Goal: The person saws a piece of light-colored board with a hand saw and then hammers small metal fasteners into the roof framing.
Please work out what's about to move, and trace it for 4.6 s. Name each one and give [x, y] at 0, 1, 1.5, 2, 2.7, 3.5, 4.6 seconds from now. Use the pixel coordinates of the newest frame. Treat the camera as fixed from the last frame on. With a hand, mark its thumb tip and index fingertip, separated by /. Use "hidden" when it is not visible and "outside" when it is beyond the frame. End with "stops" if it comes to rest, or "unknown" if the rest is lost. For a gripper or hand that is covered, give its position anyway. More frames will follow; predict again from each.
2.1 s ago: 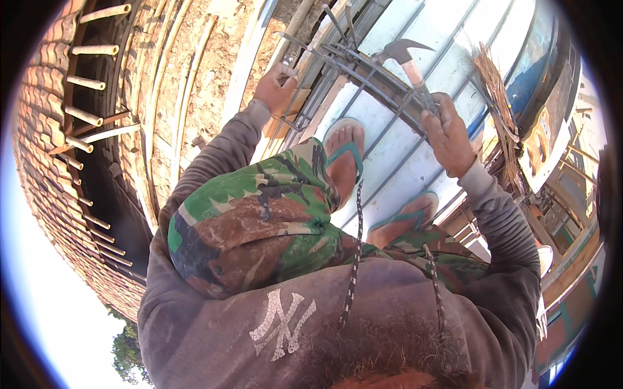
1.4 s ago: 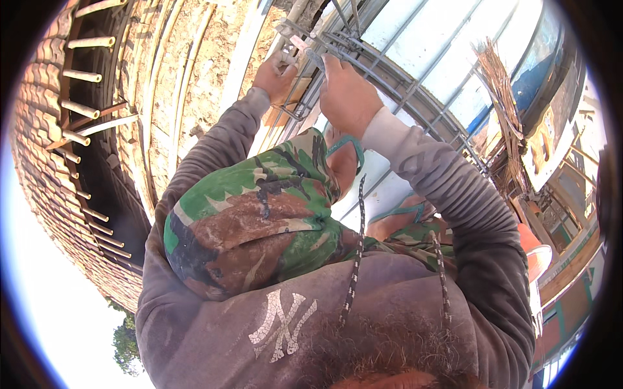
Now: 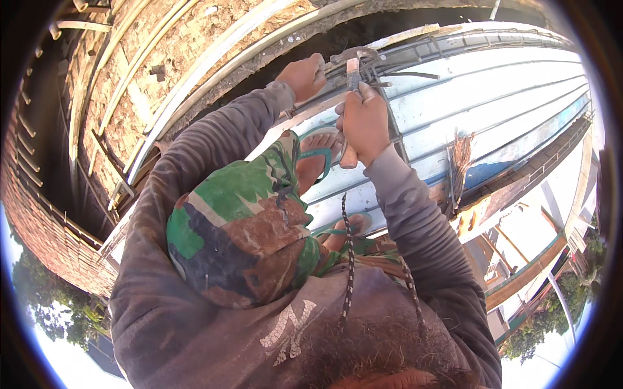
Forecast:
claw hammer: [352, 89] [402, 26] hidden hidden hidden hidden [342, 94]
light-colored wooden plank: [365, 49] [368, 51] [353, 55] [352, 51] [355, 54] [359, 51] [364, 44]
left hand: [322, 76]/[319, 68] [322, 77]/[319, 67] [316, 71]/[314, 67] [346, 65]/[344, 57] [348, 61]/[343, 51] [351, 62]/[342, 49] [346, 61]/[337, 53]
right hand: [351, 95]/[342, 93] [418, 37]/[408, 22] [400, 45]/[398, 37] [400, 41]/[396, 29] [400, 41]/[397, 35] [402, 41]/[400, 35] [335, 124]/[344, 108]

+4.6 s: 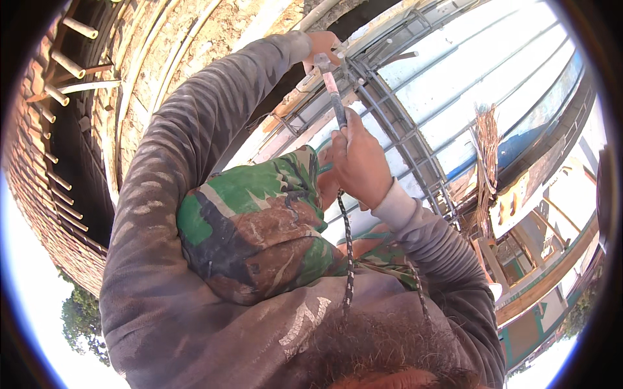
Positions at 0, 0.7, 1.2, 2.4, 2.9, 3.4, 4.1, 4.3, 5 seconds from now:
claw hammer: [336, 102] [337, 97] [329, 97] [321, 107] [328, 106] [312, 115] [336, 97] [331, 98] [324, 106]
right hand: [335, 135]/[343, 115] [344, 133]/[347, 99] [327, 129]/[336, 99] [321, 138]/[328, 109] [341, 148]/[343, 119] [329, 146]/[323, 119] [339, 134]/[345, 99] [330, 135]/[338, 104] [324, 146]/[332, 112]

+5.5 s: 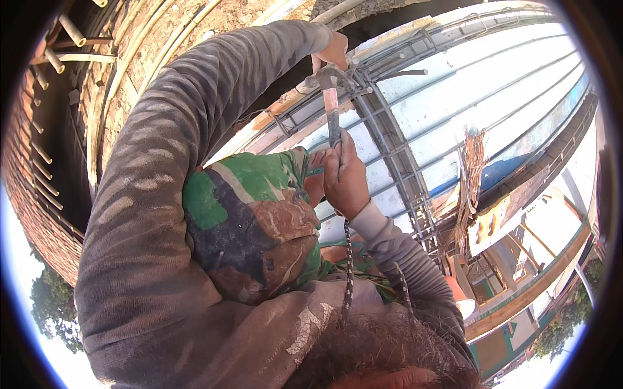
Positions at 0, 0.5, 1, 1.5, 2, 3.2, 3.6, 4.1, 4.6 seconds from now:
claw hammer: [332, 111] [329, 108] [325, 108] [331, 112] [324, 109] [312, 113] [314, 107] [309, 116] [313, 123]
left hand: [338, 69]/[330, 64] [339, 69]/[330, 65] [338, 70]/[331, 62] [338, 72]/[332, 65] [353, 65]/[332, 60] [353, 66]/[339, 63] [345, 65]/[337, 61] [350, 67]/[336, 64] [351, 65]/[335, 61]
right hand: [332, 152]/[336, 132] [325, 145]/[334, 125] [321, 143]/[328, 125] [332, 156]/[340, 131] [324, 151]/[335, 115] [316, 143]/[324, 117] [311, 148]/[321, 122] [310, 150]/[324, 117] [317, 164]/[324, 134]

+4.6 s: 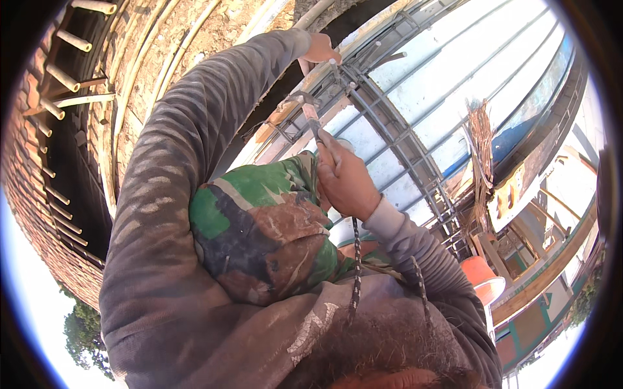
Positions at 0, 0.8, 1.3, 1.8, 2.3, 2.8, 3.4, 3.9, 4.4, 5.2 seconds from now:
claw hammer: [315, 124] [442, 122] [406, 41] [398, 38] [434, 114] [439, 119] [438, 119] [438, 119] [438, 119] [443, 113]
light-colored wooden plank: [347, 45] [352, 44] [361, 38] [353, 35] [358, 31] [346, 12] [348, 9] [326, 6] [350, 22] [363, 27]
left hand: [340, 61]/[325, 60] [351, 58]/[333, 63] [355, 50]/[345, 52] [351, 49]/[335, 54] [354, 36]/[349, 36] [339, 22]/[340, 27] [333, 15]/[330, 22] [325, 18]/[323, 27] [337, 28]/[337, 27] [360, 46]/[350, 25]
right hand: [322, 166]/[325, 135] [445, 171]/[446, 147] [416, 66]/[420, 72] [409, 66]/[413, 73] [435, 136]/[426, 143] [444, 173]/[447, 168] [475, 281]/[473, 280] [470, 266]/[472, 261] [479, 282]/[477, 282] [435, 141]/[444, 147]

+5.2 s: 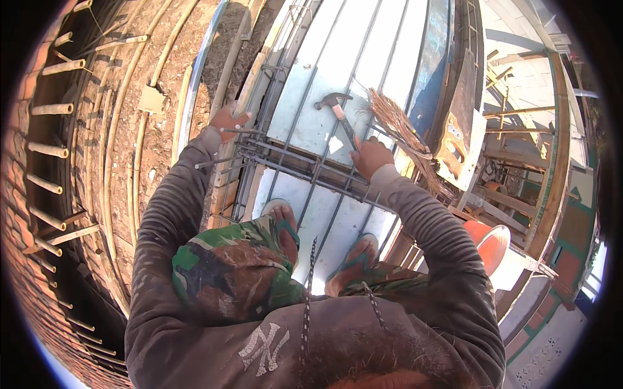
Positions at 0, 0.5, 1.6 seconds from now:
claw hammer: [346, 124] [397, 41] [408, 65]
light-colored wooden plank: [245, 97] [243, 100] [261, 99]
left hand: [250, 115]/[237, 101] [249, 121]/[235, 112] [259, 129]/[250, 117]
right hand: [351, 153]/[365, 153] [415, 55]/[420, 53] [424, 76]/[429, 75]

